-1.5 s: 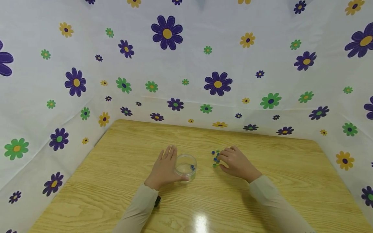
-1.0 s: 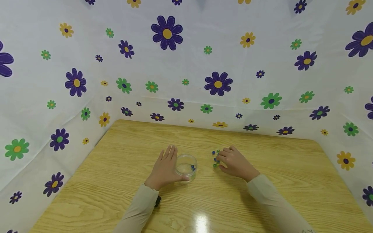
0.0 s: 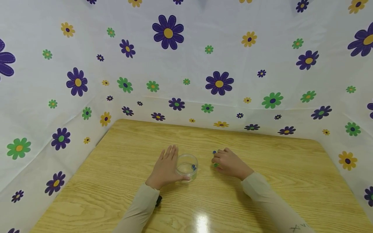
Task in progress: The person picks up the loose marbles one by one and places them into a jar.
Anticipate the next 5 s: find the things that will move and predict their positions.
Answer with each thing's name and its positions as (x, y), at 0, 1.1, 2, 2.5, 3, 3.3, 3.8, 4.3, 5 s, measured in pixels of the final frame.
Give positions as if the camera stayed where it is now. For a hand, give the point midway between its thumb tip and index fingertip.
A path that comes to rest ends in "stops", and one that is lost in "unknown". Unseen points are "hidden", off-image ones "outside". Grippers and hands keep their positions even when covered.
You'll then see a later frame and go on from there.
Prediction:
green glass marble: (216, 165) (215, 166) (219, 172) (221, 174) (226, 175) (231, 173) (235, 167) (232, 162) (219, 153)
right hand: (206, 162) (206, 164) (211, 169) (213, 172) (218, 172) (222, 170) (225, 164) (223, 160) (211, 152)

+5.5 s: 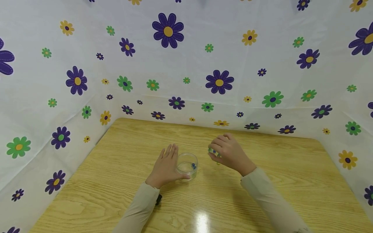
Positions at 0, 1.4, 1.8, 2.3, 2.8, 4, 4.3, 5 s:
green glass marble: (210, 150) (194, 159) (194, 169) stops
right hand: (202, 149) (187, 156) (188, 157) (194, 156) (203, 154) (213, 154) (212, 157) (211, 159)

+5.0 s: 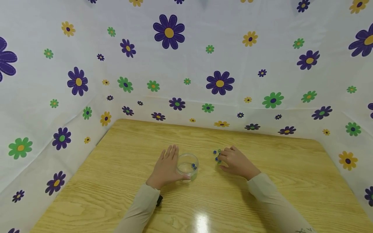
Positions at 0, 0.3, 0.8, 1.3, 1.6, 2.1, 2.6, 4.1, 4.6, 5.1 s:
yellow-green glass marble: (219, 164) (219, 164) (219, 164) (220, 164) (221, 165) (222, 167) (225, 169) (229, 169) (226, 168) (219, 163)
right hand: (211, 161) (211, 161) (211, 162) (211, 162) (213, 163) (215, 166) (217, 168) (221, 167) (217, 165) (210, 160)

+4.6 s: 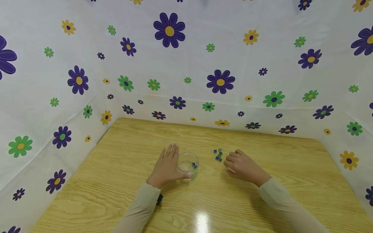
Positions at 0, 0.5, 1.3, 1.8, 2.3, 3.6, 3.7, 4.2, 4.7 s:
yellow-green glass marble: (227, 167) (219, 163) (206, 159) (200, 159) (196, 161) (189, 164) stops
right hand: (218, 164) (210, 159) (198, 155) (192, 156) (189, 157) (190, 158) (191, 158) (197, 155) (205, 153)

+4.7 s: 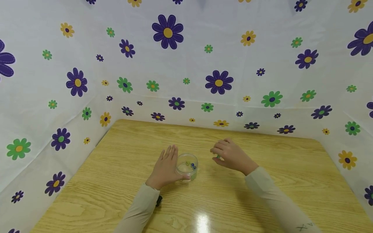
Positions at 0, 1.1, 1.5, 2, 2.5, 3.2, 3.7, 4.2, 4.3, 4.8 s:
right hand: (204, 153) (212, 156) (212, 158) (211, 159) (212, 160) (211, 162) (211, 163) stops

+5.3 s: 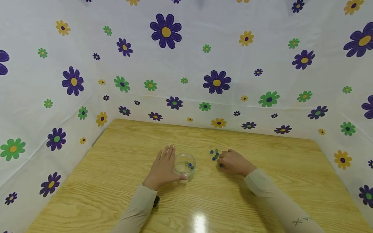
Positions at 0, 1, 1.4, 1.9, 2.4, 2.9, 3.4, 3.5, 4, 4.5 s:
blue glass marble: (221, 166) (222, 163) (220, 160) (214, 158) (204, 156) (195, 157) (191, 159) (191, 159) (184, 165) (184, 165)
right hand: (213, 164) (213, 161) (211, 158) (205, 155) (196, 153) (188, 153) (184, 155) (184, 156) (184, 157) (191, 154)

